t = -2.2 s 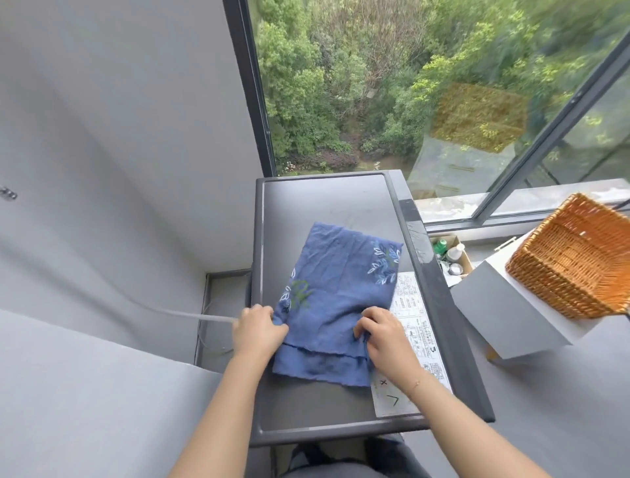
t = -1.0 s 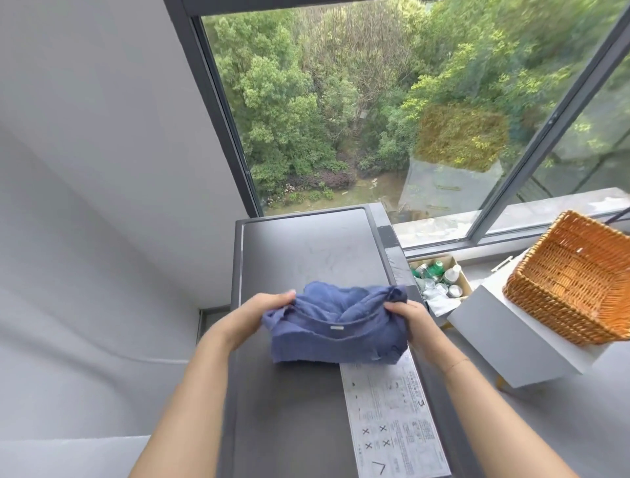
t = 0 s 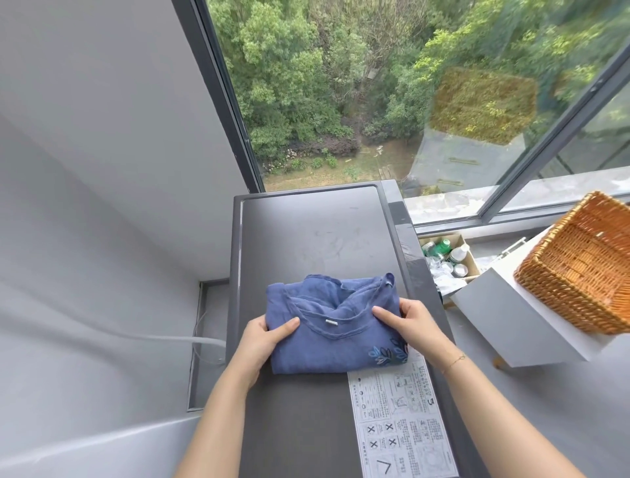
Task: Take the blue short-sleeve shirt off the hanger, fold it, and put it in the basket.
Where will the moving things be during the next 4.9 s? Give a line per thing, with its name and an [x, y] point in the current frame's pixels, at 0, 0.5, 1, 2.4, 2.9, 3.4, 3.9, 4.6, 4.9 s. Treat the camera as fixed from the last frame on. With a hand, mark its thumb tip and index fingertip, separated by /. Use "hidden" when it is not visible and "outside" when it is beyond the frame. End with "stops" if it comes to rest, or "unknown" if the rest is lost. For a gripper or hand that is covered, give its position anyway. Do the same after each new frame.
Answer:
blue short-sleeve shirt with floral embroidery: [336, 330] [332, 320] [332, 318] [534, 348] outside outside outside [612, 246] [596, 252]
left hand: [300, 322]/[297, 317] [290, 297]/[294, 296] [294, 284]/[291, 307] [485, 290]/[487, 310] outside outside [617, 210]/[615, 218] [600, 236]/[599, 224] [596, 249]/[590, 235]
right hand: [374, 309]/[374, 312] [384, 288]/[378, 287] [371, 284]/[375, 304] [623, 338]/[622, 335] outside outside outside outside [613, 256]/[626, 253]

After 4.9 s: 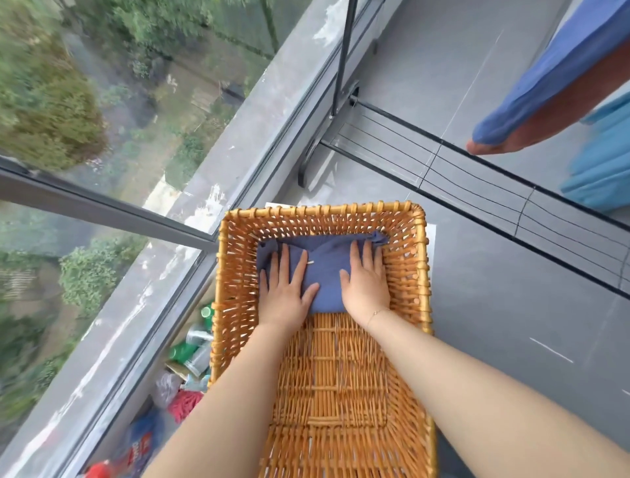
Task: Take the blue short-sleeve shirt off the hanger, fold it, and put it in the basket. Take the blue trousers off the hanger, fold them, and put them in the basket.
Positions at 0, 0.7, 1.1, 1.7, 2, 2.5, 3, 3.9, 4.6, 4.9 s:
blue short-sleeve shirt with floral embroidery: [325, 271] [311, 281] stops
blue trousers: [556, 69] [556, 69] [556, 69] [556, 69] outside outside outside outside [284, 107] [215, 234]
left hand: [317, 282]/[301, 249] [326, 319]/[372, 291] unknown
right hand: [344, 267]/[357, 238] [515, 269]/[470, 261] unknown

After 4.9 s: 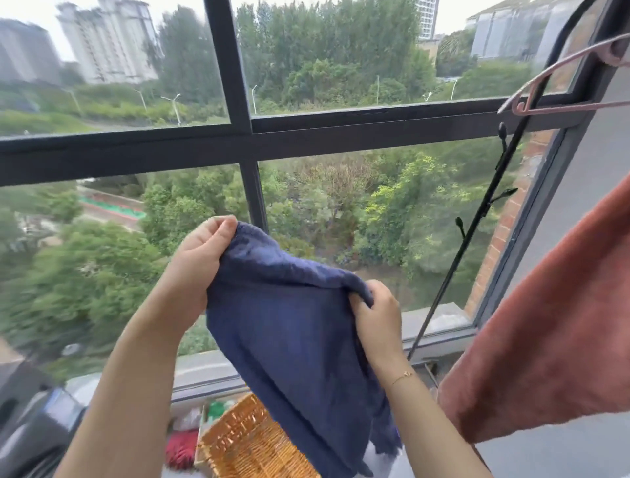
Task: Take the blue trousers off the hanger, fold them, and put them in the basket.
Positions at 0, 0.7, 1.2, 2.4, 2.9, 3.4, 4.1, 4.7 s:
blue trousers: [300, 345] [127, 414] outside outside outside outside outside outside
left hand: [236, 216]/[246, 225] outside outside outside outside outside outside outside
right hand: [354, 293]/[359, 303] [147, 312]/[142, 328] outside outside outside outside outside outside

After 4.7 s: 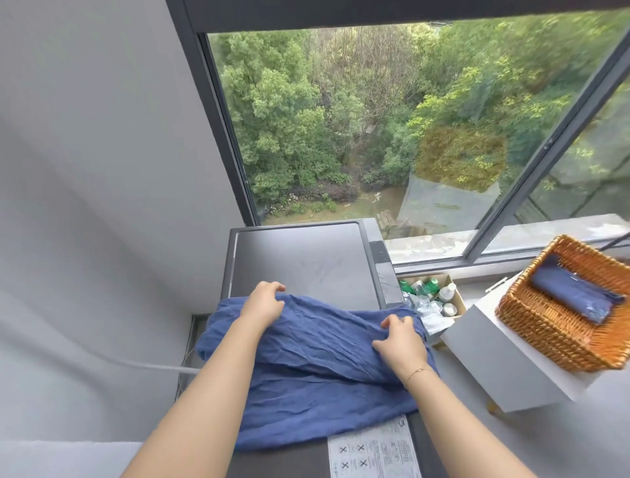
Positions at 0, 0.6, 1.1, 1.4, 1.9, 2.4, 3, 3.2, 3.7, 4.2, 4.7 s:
blue trousers: [320, 365] [317, 323] [304, 303] [305, 311] [303, 332] [320, 332] [308, 317] [306, 323] [310, 321] [304, 311] [301, 311]
left hand: [278, 303]/[284, 292] [251, 244]/[251, 246] [289, 326]/[280, 307] [293, 339]/[280, 336] [291, 358]/[292, 340] [331, 322]/[328, 325] [352, 343]/[347, 326] [366, 359]/[354, 331] [329, 358]/[324, 333] [259, 246]/[264, 238] [261, 249]/[260, 248]
right hand: [377, 339]/[381, 330] [351, 213]/[352, 215] [360, 318]/[353, 309] [363, 346]/[366, 340] [379, 361]/[375, 350] [407, 328]/[407, 338] [387, 338]/[389, 315] [396, 365]/[403, 343] [381, 347]/[390, 328] [334, 247]/[329, 239] [318, 230]/[321, 229]

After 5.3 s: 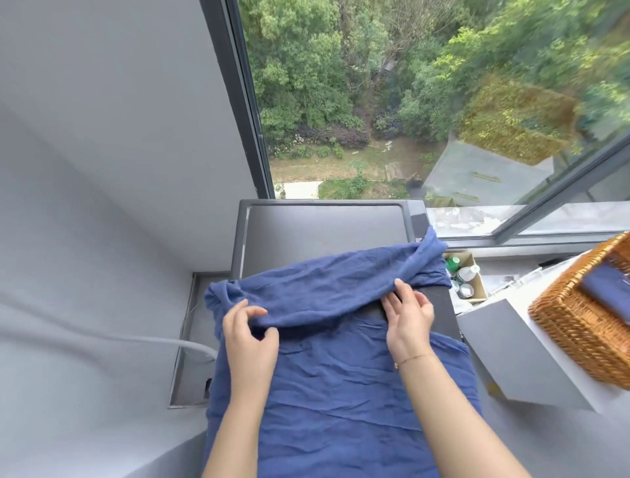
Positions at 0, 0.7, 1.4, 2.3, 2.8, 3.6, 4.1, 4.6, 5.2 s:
blue trousers: [330, 345] [345, 381] [360, 401] [337, 393] [333, 404] [348, 418] [341, 406] [343, 410] [339, 405]
left hand: [266, 329]/[264, 312] [230, 315]/[228, 306] [233, 404]/[229, 382] [195, 433]/[202, 420] [152, 426]/[160, 409] [247, 435]/[263, 413] [418, 463]/[434, 466] outside outside
right hand: [394, 281]/[409, 288] [425, 308]/[431, 288] [499, 403]/[511, 405] [432, 474]/[430, 431] outside/[352, 468] outside [491, 424]/[497, 456] [525, 443]/[527, 454] outside

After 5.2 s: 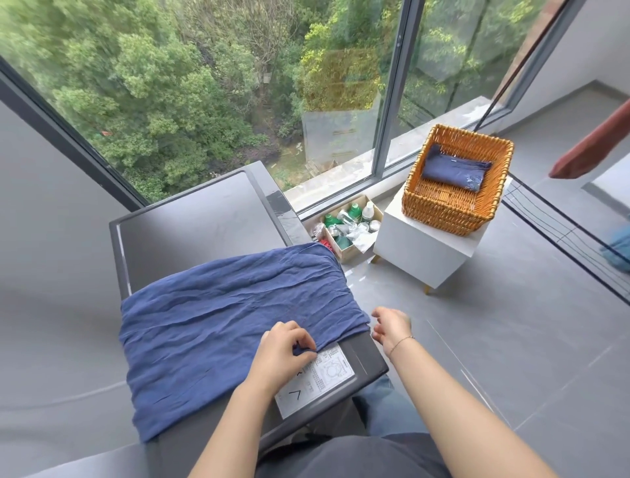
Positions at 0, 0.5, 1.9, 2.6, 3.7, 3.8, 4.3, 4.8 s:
blue trousers: [236, 325] [235, 327] [241, 324] [238, 323] [236, 321] [235, 318] [243, 317] [252, 318]
left hand: [315, 354]/[315, 353] [314, 357]/[311, 357] [211, 278]/[203, 298] [212, 262]/[197, 268] [178, 269]/[180, 268] [167, 261]/[175, 257] [198, 305]/[206, 295] [241, 292]/[219, 284]
right hand: [373, 317]/[377, 315] [372, 306]/[376, 304] [267, 284]/[256, 266] [269, 280]/[264, 266] [273, 264]/[264, 245] [275, 265]/[268, 247] [290, 249]/[281, 252] [335, 289]/[332, 295]

